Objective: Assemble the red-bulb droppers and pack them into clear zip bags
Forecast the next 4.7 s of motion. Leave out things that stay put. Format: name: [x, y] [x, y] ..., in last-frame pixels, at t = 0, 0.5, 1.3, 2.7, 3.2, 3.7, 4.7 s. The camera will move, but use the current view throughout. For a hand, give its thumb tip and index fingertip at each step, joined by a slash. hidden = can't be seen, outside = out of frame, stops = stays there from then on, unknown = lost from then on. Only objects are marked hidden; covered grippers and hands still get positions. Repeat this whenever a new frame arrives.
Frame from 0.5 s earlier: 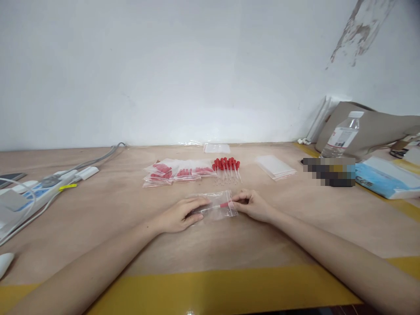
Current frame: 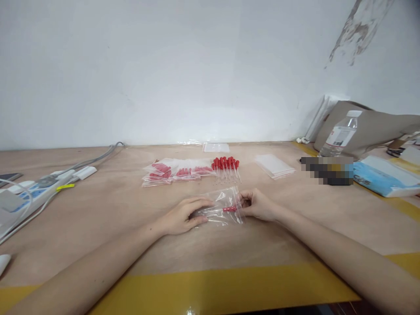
red-bulb dropper: hidden hidden [253, 171] [225, 211] stops
red-bulb dropper: hidden hidden hidden [264, 179] [257, 190] [232, 203] [225, 208]
right hand: [234, 216]/[234, 210] [239, 168]/[239, 166] [256, 156]/[260, 156] [266, 178]/[263, 177] [263, 188]/[262, 190] [241, 201]/[239, 199] [234, 167]/[238, 162]

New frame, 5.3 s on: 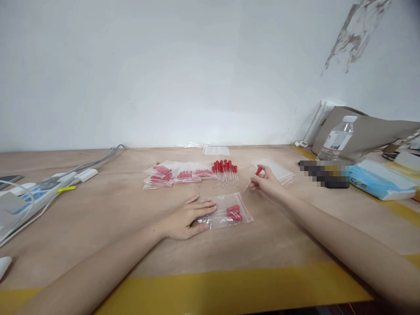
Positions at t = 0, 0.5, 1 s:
red-bulb dropper: [254, 178] [258, 184] [242, 193]
right hand: [250, 177]/[256, 165] [254, 183]/[263, 173] [248, 190]/[246, 186]

